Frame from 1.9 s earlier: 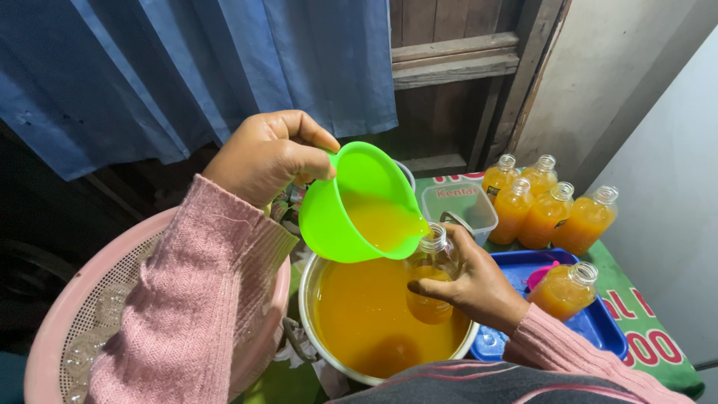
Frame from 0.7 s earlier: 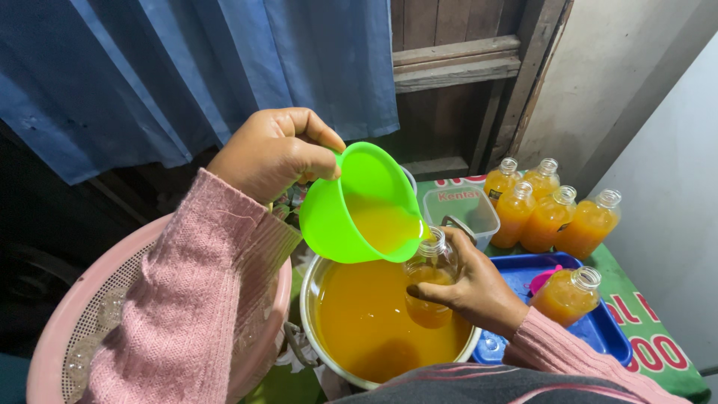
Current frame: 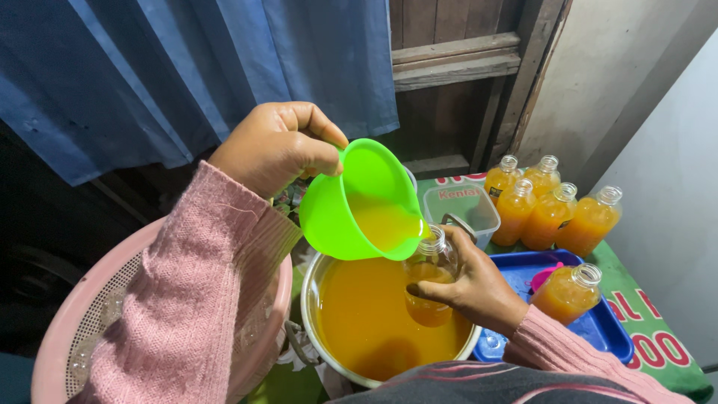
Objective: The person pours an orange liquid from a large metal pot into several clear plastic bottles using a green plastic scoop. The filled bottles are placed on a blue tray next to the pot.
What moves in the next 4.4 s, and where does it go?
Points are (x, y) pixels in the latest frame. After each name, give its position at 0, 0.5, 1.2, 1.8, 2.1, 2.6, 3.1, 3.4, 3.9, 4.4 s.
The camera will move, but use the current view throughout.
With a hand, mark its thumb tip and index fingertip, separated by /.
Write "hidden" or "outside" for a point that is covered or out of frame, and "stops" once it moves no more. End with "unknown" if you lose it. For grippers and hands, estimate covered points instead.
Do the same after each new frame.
green plastic scoop: (360, 202) (360, 203) (361, 204) (361, 205) (362, 206) (362, 208) (364, 208) (365, 208) (367, 210) (372, 212)
left hand: (339, 164)/(344, 149) (340, 165)/(346, 149) (345, 163)/(350, 149) (347, 163)/(352, 148) (349, 164)/(354, 150) (352, 164)/(357, 149) (355, 164)/(362, 150) (356, 165)/(363, 150) (365, 166)/(371, 152) (374, 166)/(380, 153)
right hand: (414, 287)/(425, 233) (412, 289)/(423, 235) (413, 293)/(423, 238) (412, 295)/(422, 237) (412, 295)/(421, 237) (412, 297)/(420, 240) stops

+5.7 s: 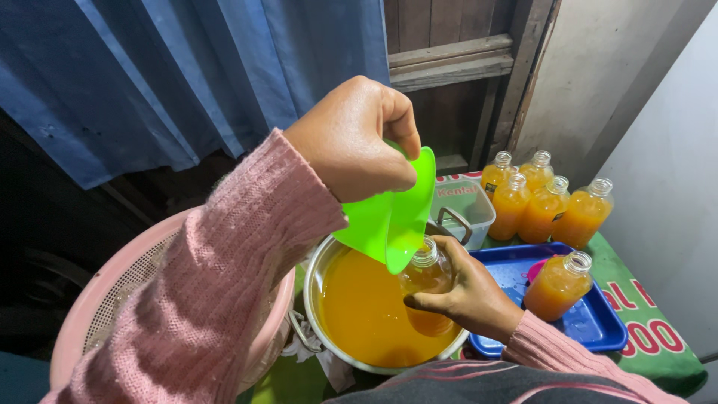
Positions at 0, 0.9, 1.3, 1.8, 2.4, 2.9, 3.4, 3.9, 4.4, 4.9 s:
green plastic scoop: (387, 212) (357, 203) (364, 264) (370, 279) (375, 269) (352, 217) (355, 205) stops
clear plastic bottle: (427, 288) (442, 273) (456, 270) (462, 270) (459, 269) (444, 275) (430, 280) stops
left hand: (402, 175)/(409, 157) (327, 174)/(328, 165) (361, 270)/(354, 256) (382, 306)/(382, 291) (343, 256)/(342, 245) (303, 188)/(306, 172) (311, 164)/(316, 148) (323, 161)/(326, 148) (332, 160)/(336, 148) (338, 159)/(344, 147)
right hand: (409, 298)/(419, 244) (427, 271)/(443, 232) (440, 260)/(464, 230) (446, 260)/(470, 231) (444, 261)/(467, 232) (428, 275)/(445, 233) (414, 286)/(426, 235) stops

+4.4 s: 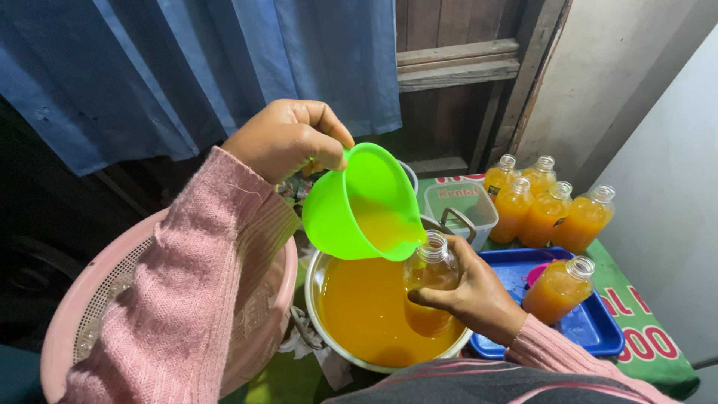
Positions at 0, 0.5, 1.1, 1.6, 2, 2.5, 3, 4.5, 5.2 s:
left hand: (341, 160)/(345, 148) (347, 159)/(353, 147) (352, 158)/(356, 146) (356, 159)/(360, 146) (357, 160)/(361, 146) (358, 160)/(364, 146) (361, 159)/(367, 146) (372, 159)/(378, 150) (379, 163)/(385, 150)

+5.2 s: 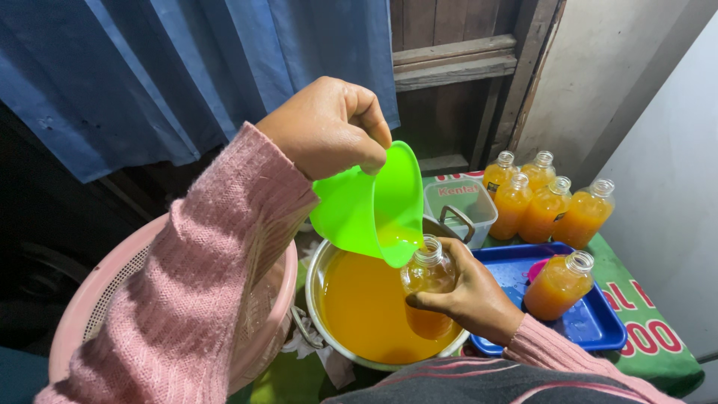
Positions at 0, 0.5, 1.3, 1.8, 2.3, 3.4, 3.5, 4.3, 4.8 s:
green plastic scoop: (371, 206) (376, 208) (398, 212) (412, 216) (341, 226) (362, 279) (356, 266) (368, 196) (371, 197)
clear plastic bottle: (429, 288) (428, 289) (429, 288) (430, 288) (446, 273) (448, 279) (447, 280) (439, 285) (438, 286)
left hand: (377, 161)/(383, 148) (386, 163)/(389, 151) (409, 174)/(418, 157) (419, 193)/(438, 167) (321, 200)/(321, 190) (343, 263)/(342, 253) (332, 247)/(332, 239) (343, 151)/(347, 140) (359, 150)/(365, 140)
right hand: (412, 298)/(423, 244) (410, 300)/(424, 244) (411, 298)/(424, 245) (411, 297)/(424, 244) (430, 272)/(451, 233) (433, 276)/(453, 237) (431, 277)/(453, 239) (420, 292)/(437, 240) (418, 296)/(435, 242)

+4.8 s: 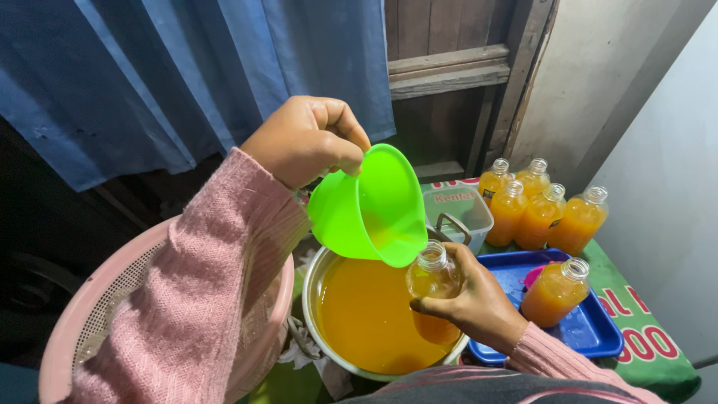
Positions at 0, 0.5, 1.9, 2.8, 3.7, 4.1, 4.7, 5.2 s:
green plastic scoop: (368, 208) (372, 213) (385, 215) (388, 215) (395, 216) (397, 219) (392, 198) (412, 217)
clear plastic bottle: (435, 294) (434, 294) (435, 295) (435, 295) (435, 296) (434, 295) (449, 280) (525, 247)
left hand: (356, 161)/(362, 152) (372, 169)/(378, 159) (392, 177)/(397, 165) (394, 178)/(401, 166) (402, 184)/(411, 166) (403, 185)/(414, 168) (372, 164)/(375, 153) (360, 210)/(355, 198)
right hand: (416, 305)/(431, 250) (415, 304)/(431, 251) (415, 304)/(431, 252) (416, 304)/(431, 252) (414, 306)/(431, 252) (415, 306)/(431, 253) (431, 283)/(447, 234) (501, 239)/(533, 208)

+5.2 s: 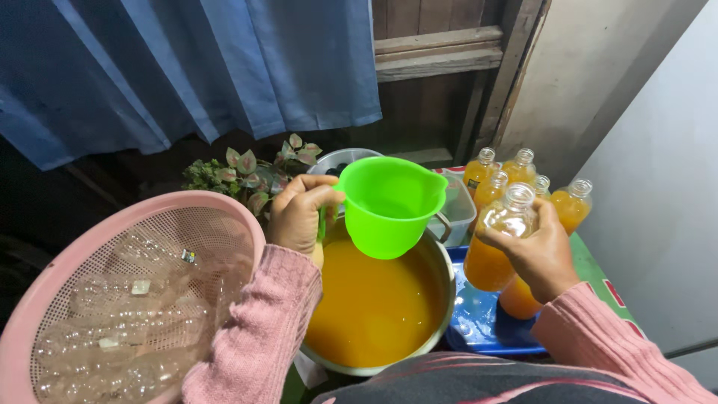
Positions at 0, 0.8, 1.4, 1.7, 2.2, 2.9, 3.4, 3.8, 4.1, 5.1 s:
green plastic scoop: (390, 205) (379, 221) (386, 219) (386, 222) (359, 232) (324, 243) (231, 224) (130, 226) (118, 229) (119, 228)
clear plastic bottle: (499, 240) (471, 278) (473, 278) (472, 278) (472, 278) (472, 278) (472, 278) hidden hidden hidden
left hand: (338, 197)/(333, 184) (329, 221)/(323, 214) (338, 220)/(331, 209) (336, 222)/(331, 213) (312, 241)/(305, 232) (275, 254)/(265, 245) (165, 238)/(155, 228) (48, 247)/(35, 238) (34, 250)/(19, 242) (51, 246)/(33, 243)
right hand: (480, 230)/(515, 199) (452, 281)/(473, 247) (456, 286)/(474, 249) (452, 263)/(487, 219) (431, 234)/(442, 189) (379, 235)/(384, 203) (308, 263)/(307, 243) (253, 294)/(254, 271) (274, 305)/(266, 284) (260, 292)/(245, 282)

